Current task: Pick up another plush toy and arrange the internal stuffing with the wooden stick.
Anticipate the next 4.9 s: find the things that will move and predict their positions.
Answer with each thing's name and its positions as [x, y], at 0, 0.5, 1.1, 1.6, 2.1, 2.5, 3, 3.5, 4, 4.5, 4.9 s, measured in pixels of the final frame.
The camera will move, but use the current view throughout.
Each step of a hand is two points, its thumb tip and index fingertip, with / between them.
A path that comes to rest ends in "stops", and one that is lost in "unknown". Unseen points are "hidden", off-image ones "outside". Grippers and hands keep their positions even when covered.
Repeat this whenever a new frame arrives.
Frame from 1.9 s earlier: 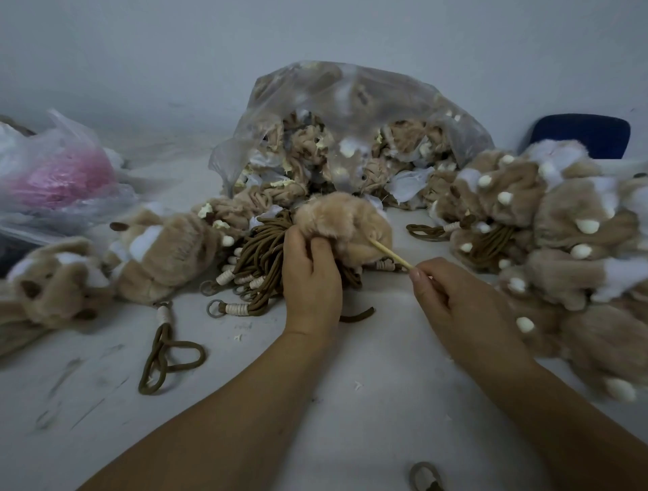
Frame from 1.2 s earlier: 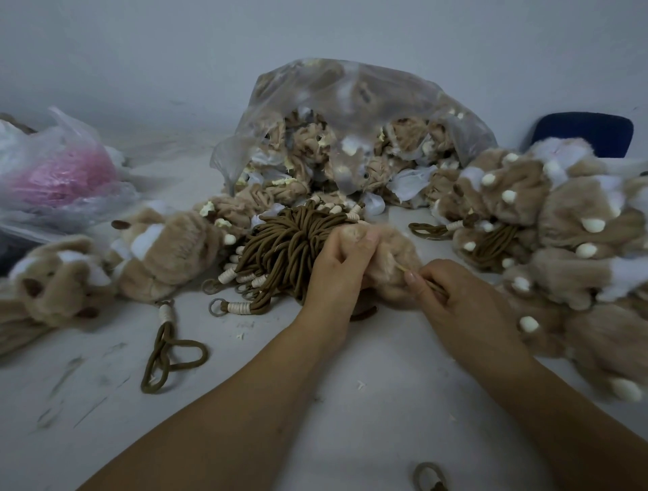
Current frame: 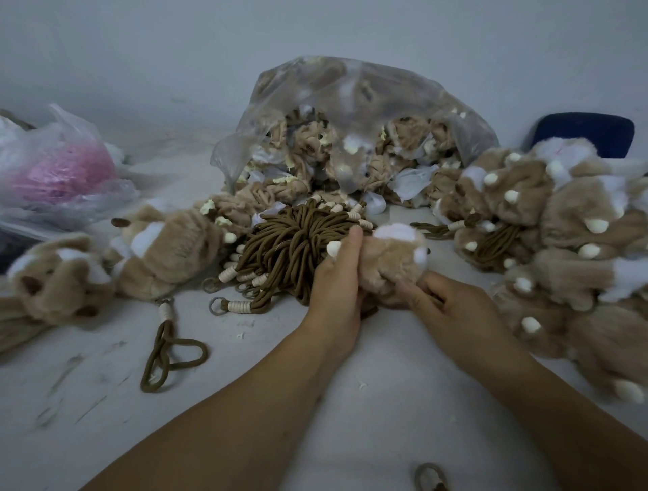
tan and white plush toy: [389, 261] [405, 266] [397, 258] [375, 251] [382, 251] [364, 242] [399, 255] [367, 231] [395, 248] [392, 245] [400, 250]
thin wooden stick: hidden hidden hidden [390, 286] [386, 287] [382, 287] [391, 280] [400, 272] [422, 276] hidden hidden
left hand: [359, 230]/[383, 248] [385, 245]/[406, 261] [377, 236]/[409, 244] [343, 224]/[372, 211] [355, 229]/[383, 212] [329, 220]/[340, 196] [366, 235]/[402, 226] [355, 233]/[334, 195] [378, 245]/[385, 226] [393, 255]/[393, 246] [381, 227]/[368, 239]
right hand: [407, 284]/[426, 307] [401, 288]/[429, 317] [400, 289]/[417, 314] [394, 294]/[415, 316] [390, 291]/[411, 314] [387, 297]/[407, 318] [390, 292]/[413, 321] [410, 280]/[430, 312] [413, 273]/[437, 307] [422, 271]/[440, 304] [425, 273]/[435, 303]

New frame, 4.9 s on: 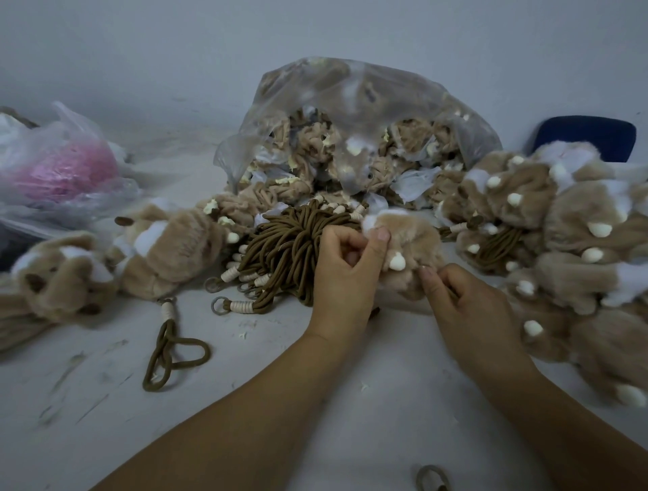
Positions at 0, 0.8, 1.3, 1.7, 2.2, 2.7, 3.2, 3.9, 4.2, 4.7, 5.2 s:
tan and white plush toy: [403, 251] [392, 247] [382, 234] [382, 233] [386, 237] [394, 263] [385, 259] [396, 256] [388, 265] [389, 254] [382, 249]
left hand: [384, 227]/[371, 239] [362, 234]/[367, 243] [375, 242]/[370, 222] [378, 235]/[369, 237] [379, 231]/[372, 211] [387, 237]/[390, 237] [361, 221]/[367, 222] [375, 228]/[384, 233] [371, 229]/[381, 229] [367, 232]/[366, 230] [354, 224]/[354, 218]
right hand: [427, 273]/[437, 304] [422, 275]/[445, 307] [422, 272]/[446, 305] [426, 269]/[447, 304] [418, 272]/[433, 302] [410, 282]/[434, 312] [410, 281]/[431, 310] [410, 278]/[422, 308] [415, 282]/[430, 309] [410, 284]/[431, 314] [413, 279]/[438, 312]

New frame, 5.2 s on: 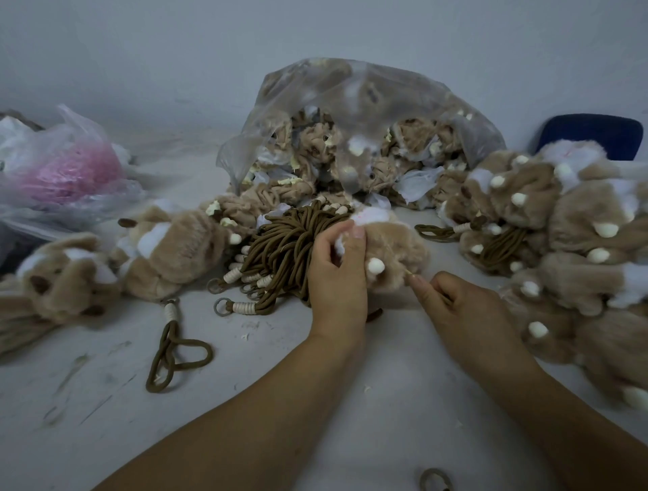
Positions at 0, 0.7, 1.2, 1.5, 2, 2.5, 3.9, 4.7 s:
tan and white plush toy: [385, 249] [386, 261] [397, 261] [400, 265] [389, 266] [386, 255] [398, 270] [397, 268]
left hand: [357, 225]/[356, 219] [366, 234]/[369, 219] [373, 236]/[377, 235] [374, 224]/[402, 242] [375, 230]/[381, 226] [383, 233]/[381, 238] [389, 229]/[412, 257] [376, 232]/[410, 238]
right hand: [416, 280]/[441, 313] [412, 286]/[438, 314] [409, 282]/[433, 313] [419, 282]/[439, 310] [407, 287]/[432, 312] [411, 279]/[432, 312] [409, 286]/[420, 316] [405, 286]/[421, 314]

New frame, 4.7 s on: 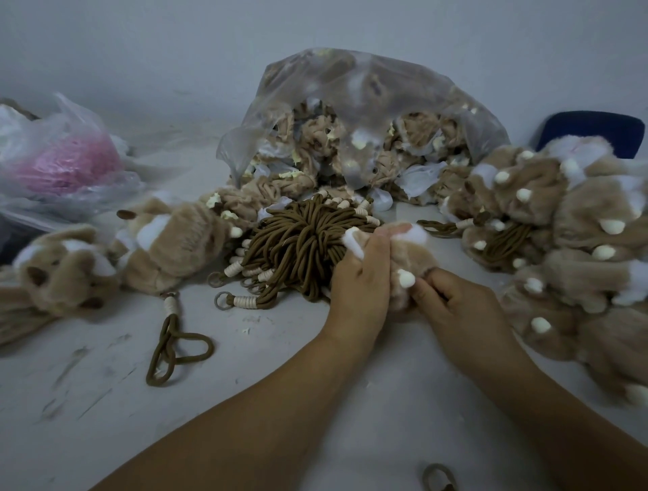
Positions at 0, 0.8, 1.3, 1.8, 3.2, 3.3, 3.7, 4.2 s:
tan and white plush toy: [401, 263] [382, 267] [368, 238] [378, 243] [383, 237] [393, 239] [377, 236] [395, 250]
left hand: [380, 226]/[415, 232] [355, 228]/[384, 248] [329, 203]/[353, 196] [346, 211]/[369, 220] [345, 219]/[361, 217] [354, 221]/[373, 222] [338, 213]/[359, 214] [361, 222]/[389, 230]
right hand: [409, 281]/[424, 310] [412, 287]/[433, 316] [417, 284]/[436, 313] [418, 278]/[440, 305] [417, 276]/[438, 308] [416, 277]/[428, 302] [420, 276]/[454, 307] [420, 282]/[454, 307]

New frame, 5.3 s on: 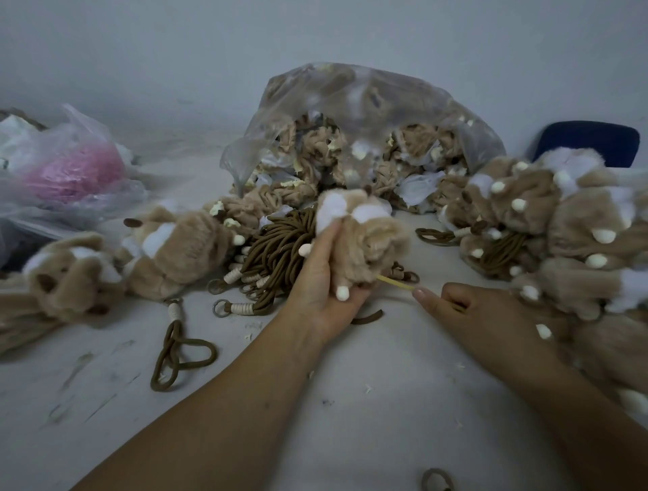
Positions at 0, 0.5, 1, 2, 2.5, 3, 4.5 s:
tan and white plush toy: [362, 239] [385, 232] [389, 233] [414, 276] [385, 274] [400, 285] [399, 239]
thin wooden stick: [402, 285] [433, 254] [436, 261] hidden hidden hidden hidden
left hand: [343, 217]/[373, 223] [385, 245]/[423, 272] [397, 245]/[359, 204] [400, 248]/[409, 272] [359, 218]/[372, 221] [371, 221]/[394, 230] [391, 242]/[379, 241]
right hand: [420, 290]/[467, 313] [444, 265]/[472, 307] [446, 268]/[459, 303] [437, 281]/[452, 309] [428, 277]/[472, 306] [431, 283]/[436, 310] [453, 262]/[455, 301]

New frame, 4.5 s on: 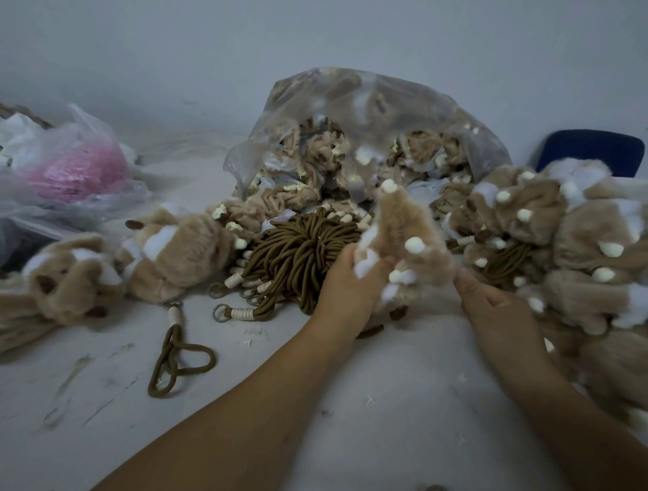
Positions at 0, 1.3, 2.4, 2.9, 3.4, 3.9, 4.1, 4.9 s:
tan and white plush toy: [403, 248] [381, 249] [384, 261] [386, 263] [385, 261] [408, 271] [394, 264] [385, 265]
left hand: [394, 250]/[382, 249] [377, 226]/[364, 231] [359, 216]/[384, 219] [372, 229]/[403, 254] [361, 219]/[377, 238] [386, 238]/[406, 241] [374, 232]/[385, 235] [353, 229]/[372, 238]
right hand: [458, 273]/[458, 311] [437, 287]/[478, 320] [434, 295]/[479, 326] [416, 291]/[452, 327] [434, 287]/[473, 324] [428, 292]/[433, 326] [432, 287]/[464, 325] [432, 291]/[468, 326]

